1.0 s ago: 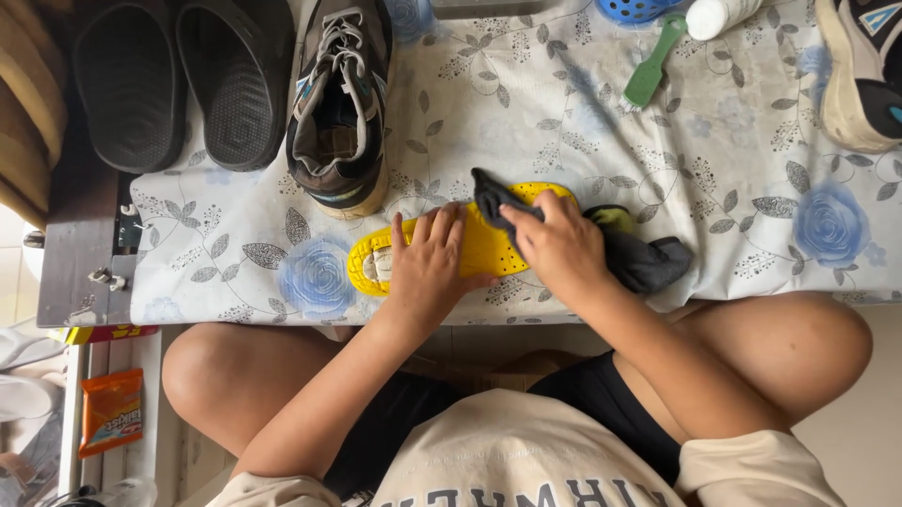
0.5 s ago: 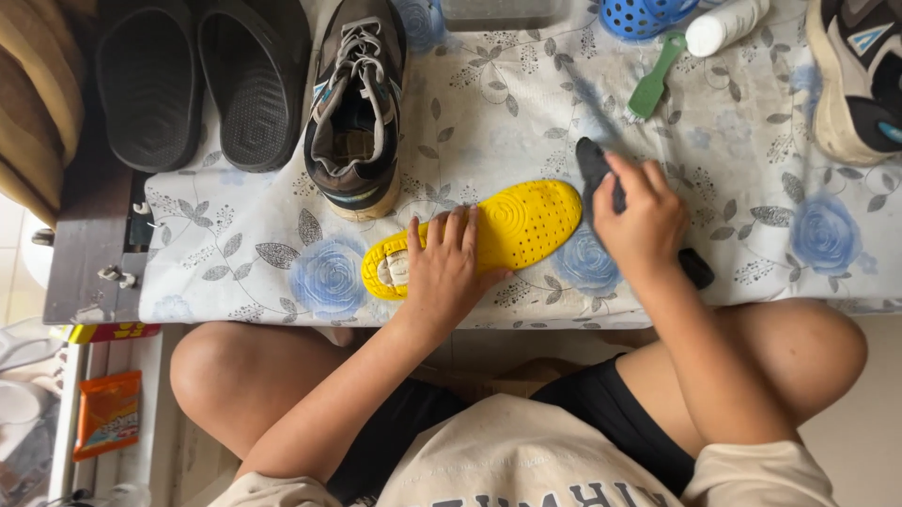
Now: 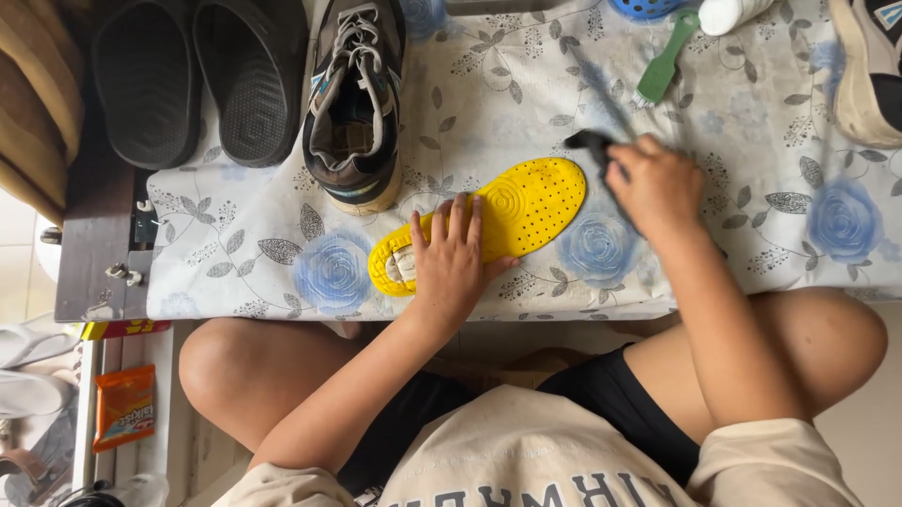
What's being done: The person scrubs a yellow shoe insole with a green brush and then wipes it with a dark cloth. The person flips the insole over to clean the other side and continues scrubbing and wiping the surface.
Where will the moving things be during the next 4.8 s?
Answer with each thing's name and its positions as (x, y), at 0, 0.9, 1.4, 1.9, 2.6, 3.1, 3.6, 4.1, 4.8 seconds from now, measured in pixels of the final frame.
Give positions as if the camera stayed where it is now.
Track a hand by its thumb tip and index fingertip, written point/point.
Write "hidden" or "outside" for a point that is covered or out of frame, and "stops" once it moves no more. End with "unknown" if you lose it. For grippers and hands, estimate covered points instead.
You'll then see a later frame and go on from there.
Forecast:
yellow shoe insole: (483, 225) (484, 226) (486, 225) (487, 227) (488, 223) (484, 230) (485, 230) (487, 229) (496, 208)
dark cloth: (620, 176) (644, 242) (636, 232) (631, 231) (634, 237) (665, 238) (642, 238) (656, 242) (637, 198)
left hand: (516, 261)/(476, 202) (518, 264)/(476, 204) (522, 262)/(478, 204) (523, 262)/(475, 203) (523, 261)/(475, 204) (524, 265)/(474, 207) (524, 265)/(475, 208) (524, 265)/(476, 208) (528, 246)/(480, 166)
right hand: (607, 170)/(605, 158) (545, 270)/(532, 266) (523, 218)/(503, 201) (518, 200)/(503, 179) (528, 212)/(511, 200) (593, 186)/(580, 168) (543, 202)/(521, 190) (551, 223)/(535, 225) (648, 162)/(643, 148)

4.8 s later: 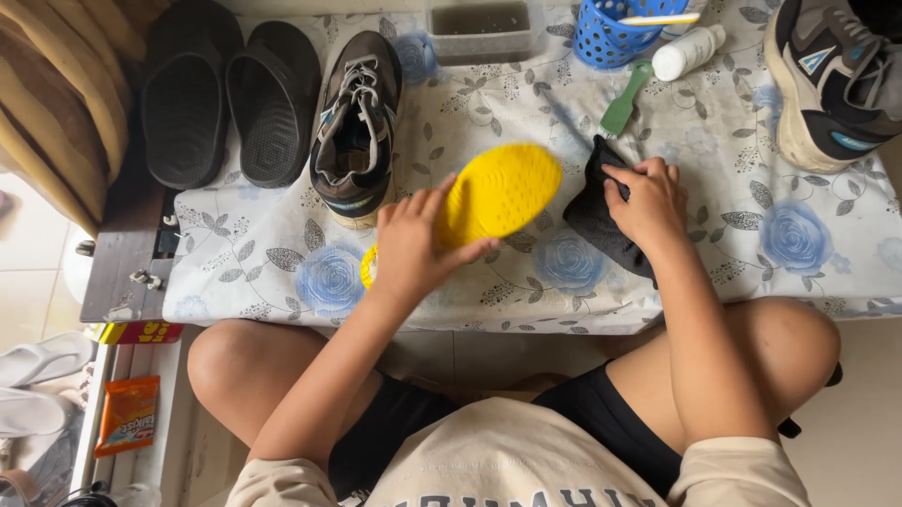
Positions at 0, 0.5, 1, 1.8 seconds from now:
yellow shoe insole: (468, 211) (477, 161) (449, 160) (503, 174)
dark cloth: (603, 214) (600, 212) (605, 250) (657, 210)
left hand: (496, 244)/(455, 177) (434, 127)/(498, 148) (411, 120)/(469, 140) (434, 172)/(503, 160)
right hand: (610, 182)/(606, 171) (612, 176)/(601, 164) (509, 243)/(488, 233) (556, 220)/(566, 216)

